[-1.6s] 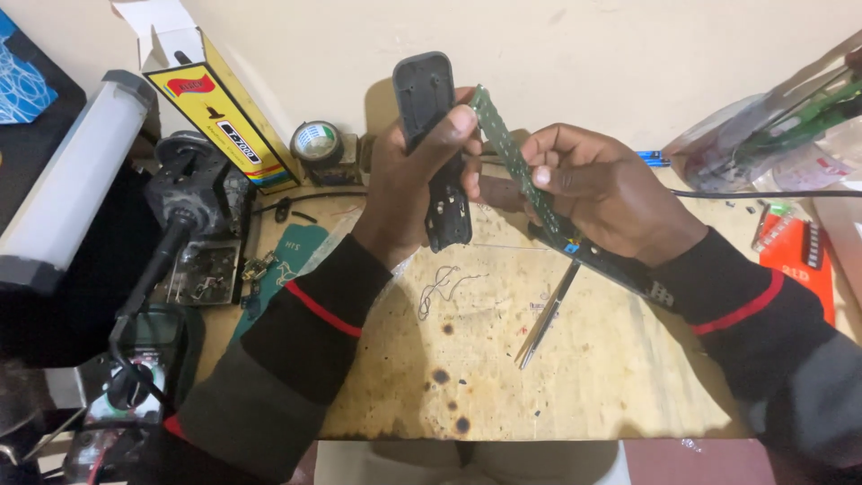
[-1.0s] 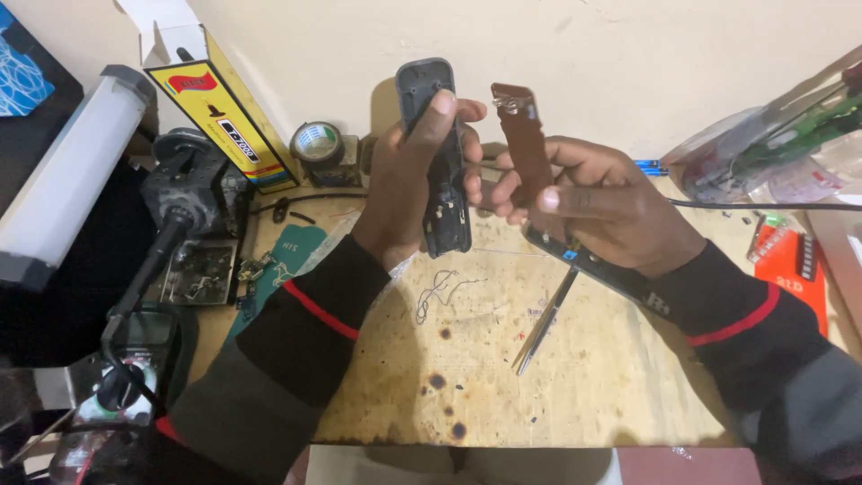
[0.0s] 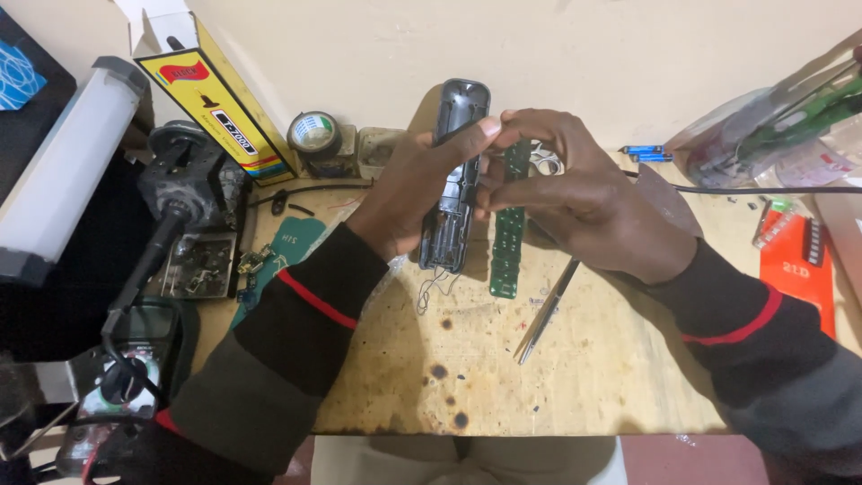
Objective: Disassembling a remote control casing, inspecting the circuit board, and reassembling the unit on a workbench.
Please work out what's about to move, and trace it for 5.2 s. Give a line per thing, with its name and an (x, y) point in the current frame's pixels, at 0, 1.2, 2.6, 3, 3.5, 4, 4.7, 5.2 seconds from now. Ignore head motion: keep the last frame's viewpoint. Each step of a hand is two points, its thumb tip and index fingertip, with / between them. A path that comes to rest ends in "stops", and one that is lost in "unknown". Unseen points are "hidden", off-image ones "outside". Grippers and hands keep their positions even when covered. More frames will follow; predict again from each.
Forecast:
black remote back casing: (455, 178) (456, 163) (458, 155) (441, 150) (442, 152) (450, 151) (492, 158) (497, 165)
green and brown circuit board: (510, 216) (514, 175) (529, 177) (522, 190) (522, 201) (528, 184) (514, 162) (516, 153)
left hand: (493, 132)/(510, 151) (505, 143)/(492, 147) (448, 88)/(487, 122) (474, 110)/(470, 133) (477, 109)/(468, 144) (430, 83)/(484, 111) (483, 121)/(511, 88) (503, 141)/(523, 100)
right hand: (531, 189)/(491, 207) (501, 190)/(506, 127) (552, 199)/(498, 142) (545, 208)/(494, 149) (545, 212)/(493, 171) (546, 201)/(494, 131) (508, 193)/(510, 123) (515, 190)/(514, 119)

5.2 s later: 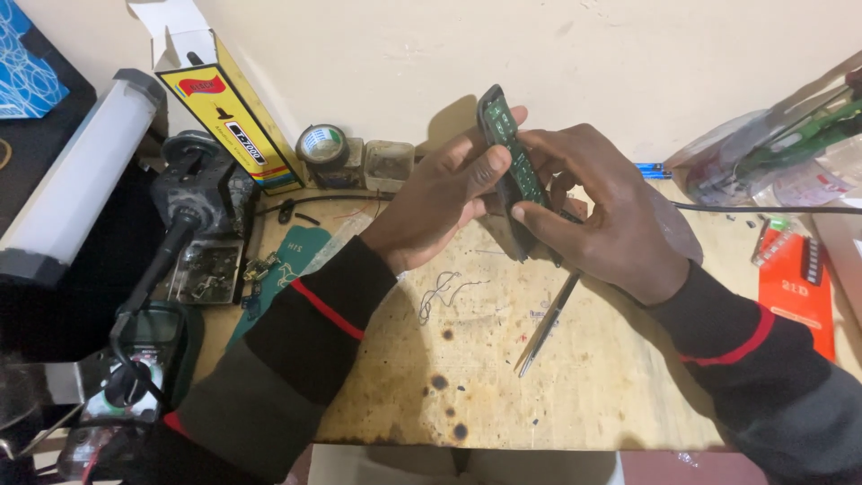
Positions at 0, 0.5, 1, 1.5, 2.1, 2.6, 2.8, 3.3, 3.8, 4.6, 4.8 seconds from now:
black remote back casing: (500, 179) (499, 184) (490, 204) (462, 192) (463, 185) (473, 203) (471, 203) stops
green and brown circuit board: (519, 168) (515, 172) (508, 195) (478, 183) (475, 174) (489, 191) (485, 191) stops
left hand: (506, 157)/(526, 117) (505, 155)/(526, 121) (495, 147)/(492, 183) (457, 134)/(475, 146) (459, 136)/(487, 122) (459, 142)/(477, 144) (461, 146)/(458, 157) (458, 145)/(476, 160) (454, 141)/(479, 158) (457, 142)/(475, 161) (458, 143)/(473, 163)
right hand: (518, 204)/(517, 136) (509, 204)/(516, 136) (506, 213)/(504, 144) (511, 239)/(508, 215) (526, 258)/(496, 196) (551, 246)/(519, 200) (536, 238)/(512, 203) (525, 227)/(518, 198) (523, 226)/(525, 214) (519, 228)/(526, 215) (524, 233)/(525, 218)

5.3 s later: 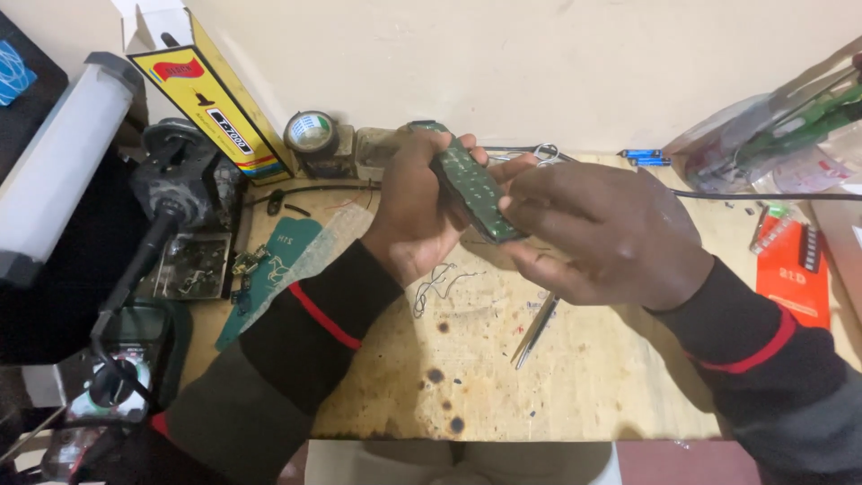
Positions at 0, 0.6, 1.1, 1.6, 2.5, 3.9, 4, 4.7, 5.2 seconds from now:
black remote back casing: (458, 193) (476, 187) (480, 192) (495, 189) (522, 192) (501, 194) (500, 196) (499, 196) (498, 190)
green and brown circuit board: (470, 186) (484, 187) (487, 193) (499, 190) (524, 195) (498, 272) stops
left hand: (449, 139)/(466, 152) (492, 151)/(523, 143) (491, 124)/(505, 139) (506, 136)/(521, 133) (525, 174)/(536, 165) (494, 142)/(527, 153) (503, 148)/(524, 156) (504, 154)/(505, 164) (494, 139)/(487, 161)
right hand: (508, 241)/(515, 219) (497, 212)/(516, 221) (490, 212)/(531, 221) (501, 197)/(510, 214) (547, 151)/(531, 166) (534, 164)/(518, 158) (528, 170)/(513, 166) (525, 175)/(510, 168) (524, 171)/(516, 173)

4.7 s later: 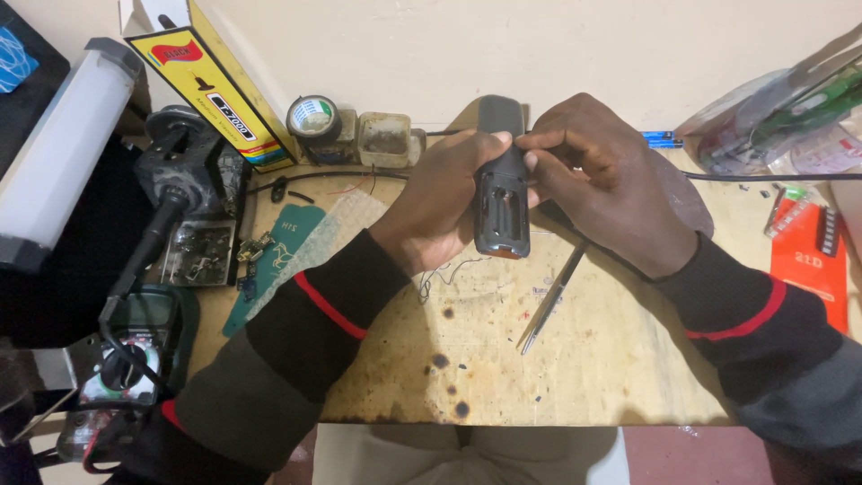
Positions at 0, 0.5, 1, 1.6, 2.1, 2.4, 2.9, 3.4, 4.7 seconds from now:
black remote back casing: (502, 178) (502, 171) (501, 172) (476, 171) (478, 161) (475, 142) (488, 141) (494, 145) (508, 170)
green and brown circuit board: (504, 253) (502, 255) (498, 250) (478, 175) (488, 161) (484, 142) (497, 144) (507, 148) (523, 192)
left hand: (508, 134)/(509, 144) (498, 119)/(490, 141) (495, 117)/(524, 126) (524, 144)/(515, 129) (454, 88)/(513, 99) (467, 92)/(494, 64) (499, 106)/(513, 65) (498, 102)/(520, 63) (533, 120)/(531, 119)
right hand: (529, 155)/(514, 149) (528, 152)/(520, 153) (528, 154)/(520, 155) (525, 156)/(522, 158) (519, 160)/(510, 151) (510, 186)/(508, 171) (497, 202)/(507, 173) (500, 197)/(526, 177) (512, 174)/(515, 137)

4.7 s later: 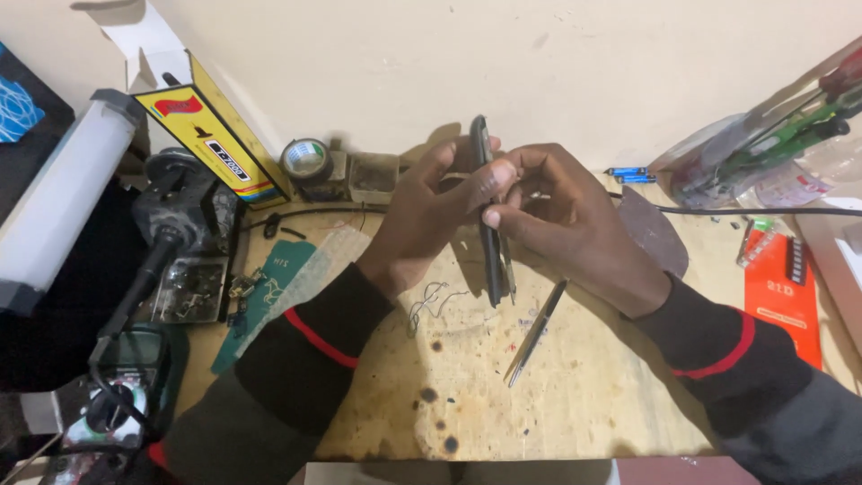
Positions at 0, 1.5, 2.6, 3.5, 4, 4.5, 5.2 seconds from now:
black remote back casing: (486, 210) (421, 164) (424, 173) (447, 185) stops
green and brown circuit board: (502, 229) (480, 309) (465, 306) stops
left hand: (506, 166)/(507, 162) (399, 115)/(436, 93) (388, 112)/(448, 110) (427, 125)/(416, 174) (425, 125)/(431, 179) (424, 127)/(431, 178) (416, 121)/(425, 173)
right hand: (491, 212)/(493, 178) (490, 281)/(490, 264) (542, 155)/(512, 154) (524, 200)/(520, 212) (594, 168)/(612, 192) (597, 171)/(607, 193) (579, 173)/(565, 173)

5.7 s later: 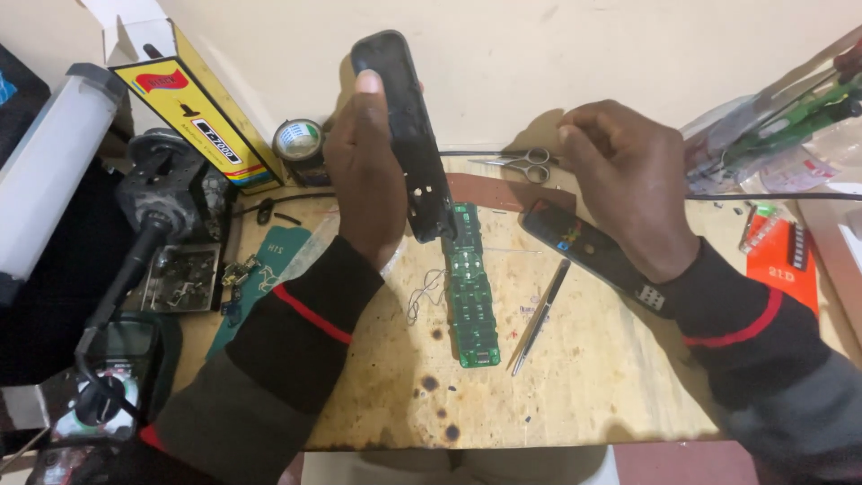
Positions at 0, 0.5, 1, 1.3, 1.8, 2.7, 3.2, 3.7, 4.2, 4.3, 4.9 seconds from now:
black remote back casing: (409, 137) (452, 188) (423, 180) (421, 181) (470, 250) (480, 285) (484, 286) (473, 227) (489, 194) (489, 193) (487, 201)
green and brown circuit board: (471, 286) (471, 286) (481, 292) (486, 268) (523, 110) (497, 154) (490, 158) hidden hidden hidden hidden
left hand: (365, 84)/(383, 137) (446, 123)/(437, 77) (419, 105)/(417, 72) (403, 99)/(399, 77) (462, 179)/(476, 164) (495, 223)/(494, 208) (495, 220)/(495, 203) (473, 155)/(474, 135) (487, 154)/(490, 179) (488, 155)/(489, 181) (484, 164)/(495, 156)
right hand: (568, 124)/(559, 130) (498, 214)/(484, 220) (481, 270)/(450, 275) (491, 251)/(468, 244) (546, 133)/(547, 119) (528, 136)/(512, 146) (545, 162)/(502, 143) (487, 216)/(470, 183) (510, 183)/(500, 146) (511, 185)/(504, 145) (510, 191)/(500, 147)

